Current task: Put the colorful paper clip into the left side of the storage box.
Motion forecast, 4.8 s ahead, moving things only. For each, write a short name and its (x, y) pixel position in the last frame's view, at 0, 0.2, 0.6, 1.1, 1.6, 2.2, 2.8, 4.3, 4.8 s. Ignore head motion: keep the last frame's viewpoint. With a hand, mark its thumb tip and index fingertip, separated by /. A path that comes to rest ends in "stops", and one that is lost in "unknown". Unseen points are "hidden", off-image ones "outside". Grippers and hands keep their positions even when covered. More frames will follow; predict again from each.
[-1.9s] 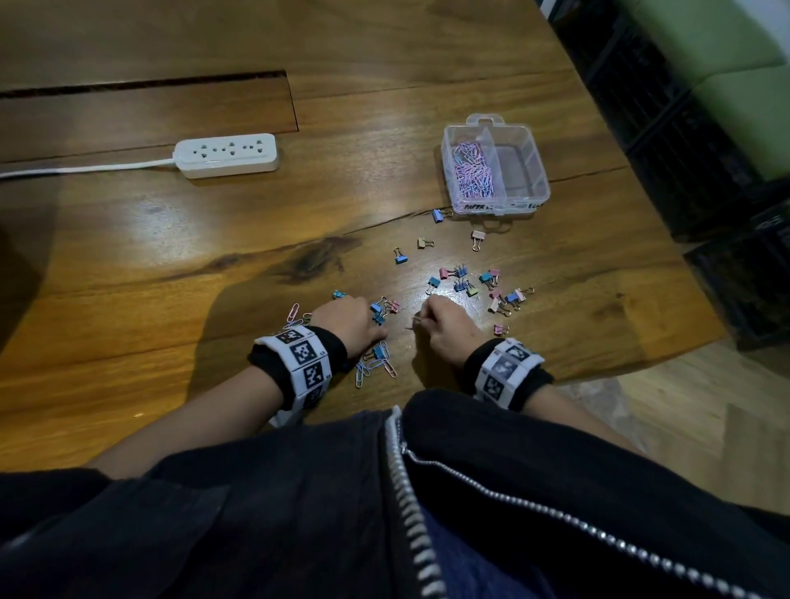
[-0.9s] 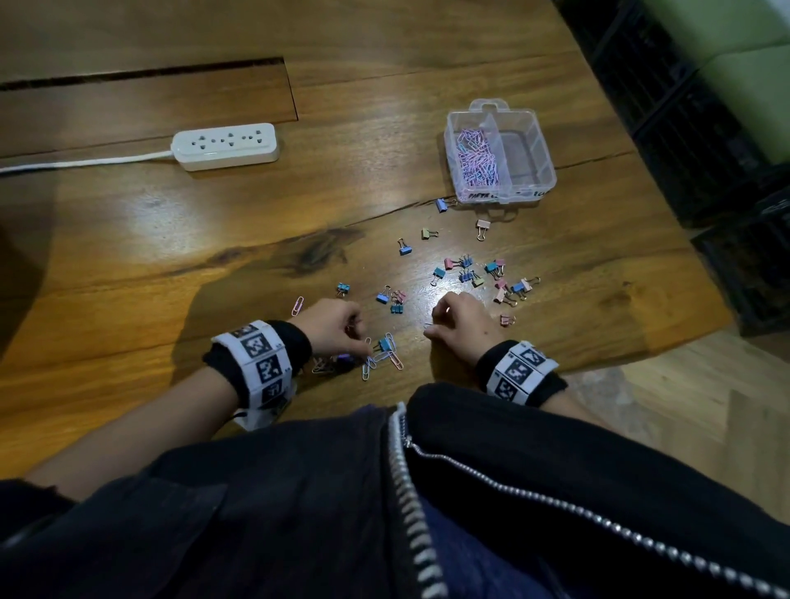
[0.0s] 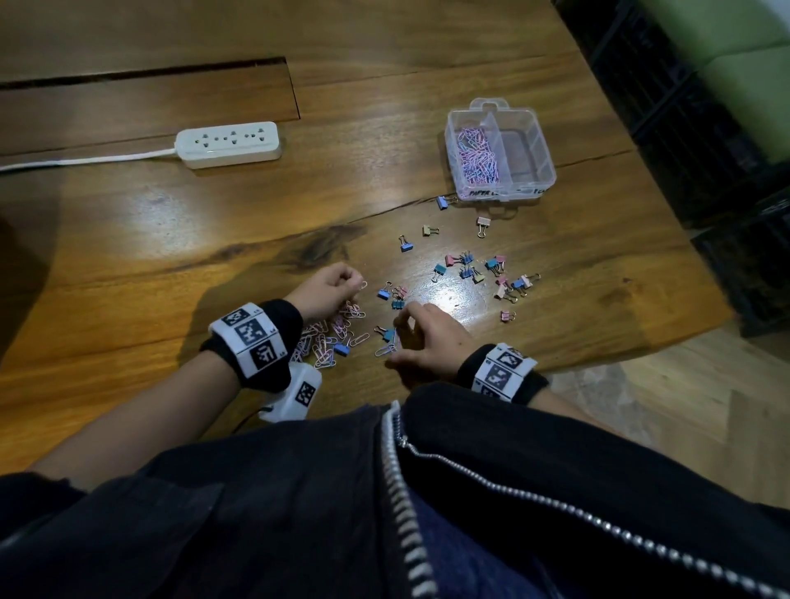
bunch of colorful paper clips: (331, 331) (331, 333) (327, 328) (321, 322) (330, 330) (312, 326) (307, 330) (289, 302) (299, 313)
small bunch of colorful paper clips: (395, 346) (404, 330) (410, 328) (436, 305) (438, 321) (409, 318) hidden (352, 303) (370, 290)
left hand: (360, 277)/(365, 285) (358, 285)/(369, 299) (373, 335)/(359, 326) (328, 275)/(325, 268) (354, 323)/(357, 295) (322, 271)/(322, 287) (312, 298)/(294, 304) (297, 280)/(296, 288) (313, 294)/(326, 295)
right hand: (386, 356)/(397, 326) (397, 333)/(399, 319) (407, 336)/(422, 333) (437, 295)/(425, 285) (421, 307)/(423, 308) (404, 317)/(408, 321) (322, 326)/(355, 321) (348, 305)/(355, 310) (372, 290)/(359, 283)

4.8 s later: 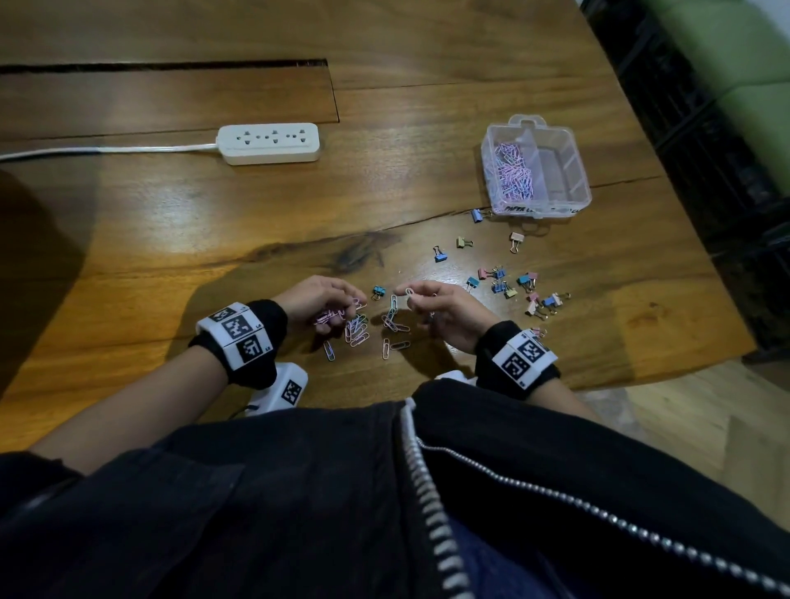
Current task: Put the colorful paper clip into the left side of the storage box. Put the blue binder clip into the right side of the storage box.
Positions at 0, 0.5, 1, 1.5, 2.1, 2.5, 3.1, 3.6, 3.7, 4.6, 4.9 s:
bunch of colorful paper clips: (336, 317) (354, 321) (349, 311) (329, 300) (302, 300) (316, 309) hidden hidden hidden (530, 163) hidden
small bunch of colorful paper clips: (410, 300) (412, 307) (392, 330) (423, 295) (422, 313) (428, 320) hidden hidden hidden (566, 163) (524, 166)
left hand: (349, 299)/(364, 301) (378, 337)/(348, 294) (370, 311)/(353, 316) (347, 278)/(351, 286) (335, 311)/(306, 310) (337, 303)/(318, 327) (343, 341)/(329, 348) (335, 337)/(327, 341) (344, 332)/(330, 343) (547, 89)/(515, 133) (508, 136)/(507, 153)
right hand: (411, 299)/(400, 293) (411, 300)/(402, 308) (385, 332)/(397, 319) (411, 296)/(414, 303) (409, 294)/(407, 303) (419, 313)/(411, 317) (406, 309)/(413, 302) (402, 315)/(407, 305) (404, 315)/(411, 313) (554, 158)/(560, 147) (526, 139)/(517, 148)

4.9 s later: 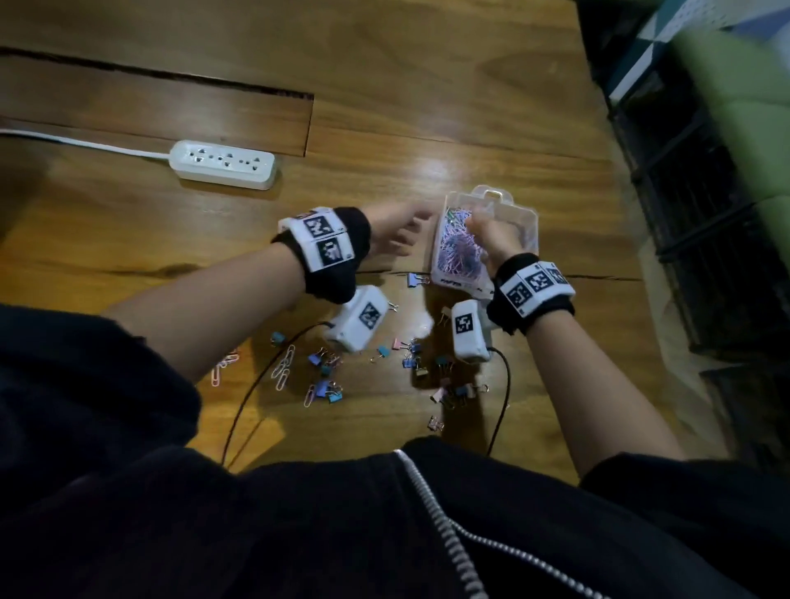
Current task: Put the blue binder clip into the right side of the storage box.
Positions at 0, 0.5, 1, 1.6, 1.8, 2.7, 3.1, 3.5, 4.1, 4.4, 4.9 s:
few pastel paper clips: (223, 366) (223, 366) (229, 379) (200, 363) (218, 384) (195, 363) (184, 352) (218, 347) (267, 339) (290, 334) (331, 325)
few pastel paper clips: (284, 367) (284, 367) (284, 367) (284, 367) (284, 367) (284, 367) (288, 361) (283, 359) (285, 378) (318, 381) (376, 386)
left hand: (436, 211)/(435, 228) (210, 361)/(239, 329) (234, 379)/(246, 367) (217, 342)/(226, 350) (228, 391)/(228, 371) (234, 364)/(223, 370) (216, 320)/(206, 343) (226, 379)/(229, 366) (283, 353)/(278, 352) (284, 358)/(277, 350) (351, 308)/(356, 313)
right hand: (467, 216)/(466, 221) (315, 397)/(316, 386) (303, 401)/(311, 385) (317, 393)/(311, 383) (318, 390)/(306, 374) (294, 379)/(284, 363) (257, 372)/(293, 355) (276, 365)/(287, 348) (295, 370)/(283, 378) (298, 379)/(295, 369) (380, 382)/(373, 387)

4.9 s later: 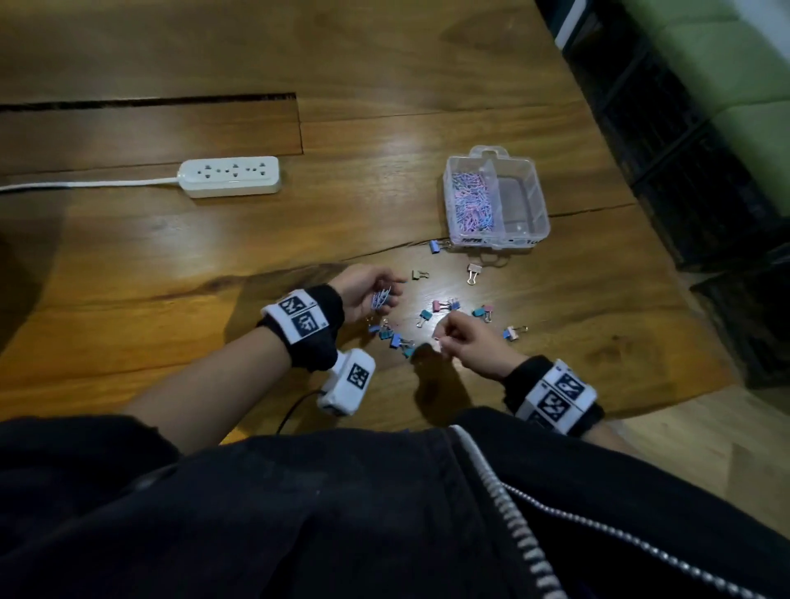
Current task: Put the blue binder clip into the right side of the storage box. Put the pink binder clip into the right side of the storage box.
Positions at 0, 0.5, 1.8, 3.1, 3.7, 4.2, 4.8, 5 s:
few pastel paper clips: (381, 298) (477, 199) hidden hidden hidden hidden hidden hidden
few pastel paper clips: (436, 342) (505, 206) hidden hidden hidden hidden hidden hidden
bunch of colorful binder clips: (498, 336) (498, 336) (480, 329) (491, 310) (499, 309) (513, 270) (531, 220) (531, 220)
blue binder clip: hidden hidden hidden (472, 295) (477, 295) (535, 206) hidden hidden
left hand: (396, 278)/(404, 280) (486, 171)/(493, 180) (340, 345)/(330, 298) (456, 309)/(465, 294) (466, 310)/(470, 309) (542, 201)/(551, 198) (456, 322)/(490, 300) (459, 322)/(480, 305)
right hand: (438, 338)/(435, 343) (503, 205)/(511, 211) (483, 365)/(470, 301) (495, 338)/(481, 290) (504, 326)/(497, 312) (524, 322)/(519, 320) (539, 194)/(530, 186) (528, 246)/(522, 229)

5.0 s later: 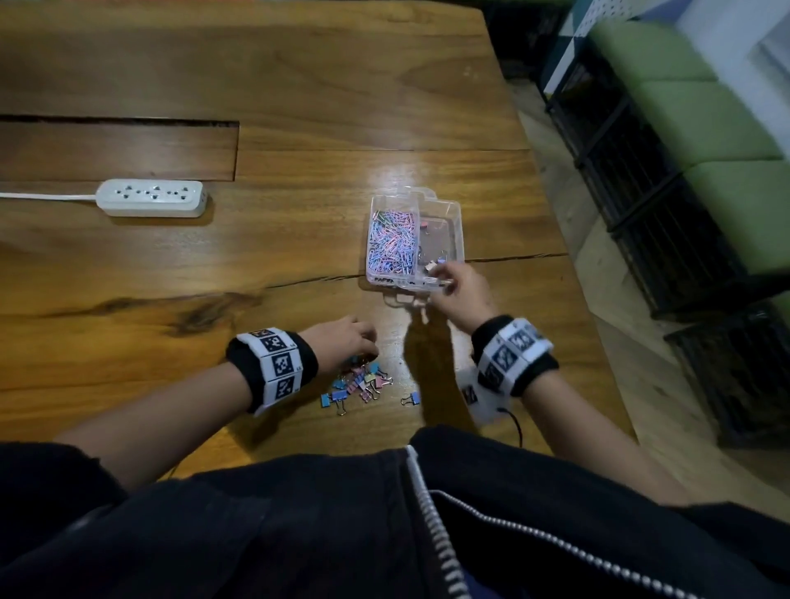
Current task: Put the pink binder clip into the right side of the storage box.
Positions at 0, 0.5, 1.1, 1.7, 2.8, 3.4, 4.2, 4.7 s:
blue binder clip: (413, 399) (405, 393) (394, 386) hidden hidden hidden hidden hidden
bunch of blue binder clips: (334, 396) (334, 396) (334, 396) (356, 382) (433, 257) hidden hidden hidden
bunch of pastel binder clips: (369, 379) (369, 379) (369, 379) (369, 379) (369, 379) (375, 391) (431, 339) (441, 257)
pink binder clip: hidden hidden hidden (367, 413) (367, 413) (367, 413) (368, 407) (363, 382)
left hand: (357, 364)/(386, 348) (404, 309)/(409, 306) (340, 390)/(347, 359) (354, 381)/(361, 375) (418, 261)/(433, 252) (383, 350)/(394, 333) (372, 396)/(375, 395) (364, 379)/(367, 375)
right hand: (427, 293)/(426, 274) (407, 403)/(397, 392) (391, 391)/(381, 361) (396, 380)/(392, 379) (392, 411)/(391, 362) (377, 404)/(369, 383) (425, 343)/(423, 336) (441, 263)/(444, 245)

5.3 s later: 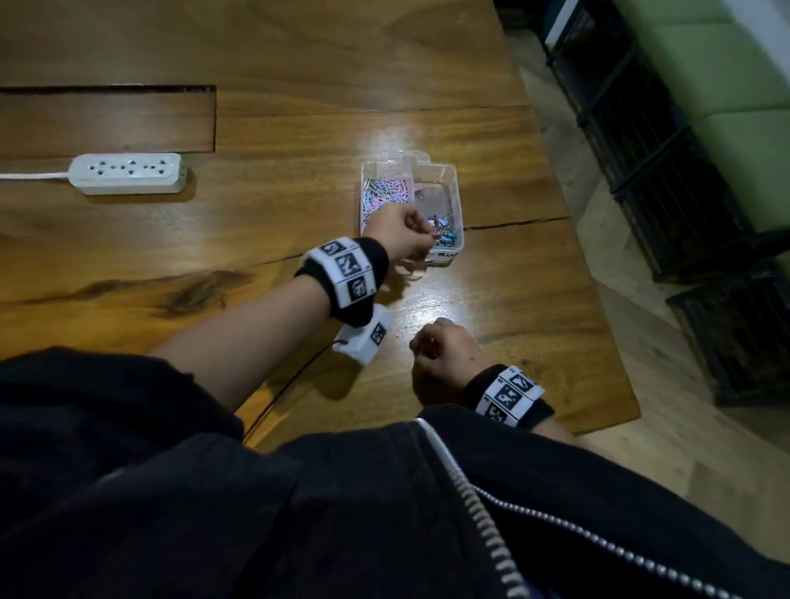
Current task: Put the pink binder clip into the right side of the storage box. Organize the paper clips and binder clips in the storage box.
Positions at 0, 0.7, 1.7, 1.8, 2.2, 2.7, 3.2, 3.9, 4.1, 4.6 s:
clear plastic storage box: (411, 209) (411, 209) (408, 222) (407, 229) (405, 256) (405, 264) stops
pink binder clip: (419, 292) (439, 223) hidden hidden hidden hidden hidden hidden hidden hidden
left hand: (431, 242)/(430, 234) (403, 245)/(412, 235) (393, 289)/(403, 264) (391, 296)/(403, 272) (373, 323)/(394, 302) (362, 320)/(379, 301) (375, 287)/(375, 252) (364, 253)/(368, 247) (366, 267)/(369, 256) (366, 300)/(372, 295)
right hand: (418, 351)/(412, 347) (440, 219)/(443, 216) (414, 251)/(408, 251) (403, 252)/(389, 252) (411, 246)/(372, 239) (398, 261)/(364, 249) (382, 306)/(363, 296) (397, 282)/(383, 287) (397, 280)/(385, 275) (399, 278)/(388, 287)

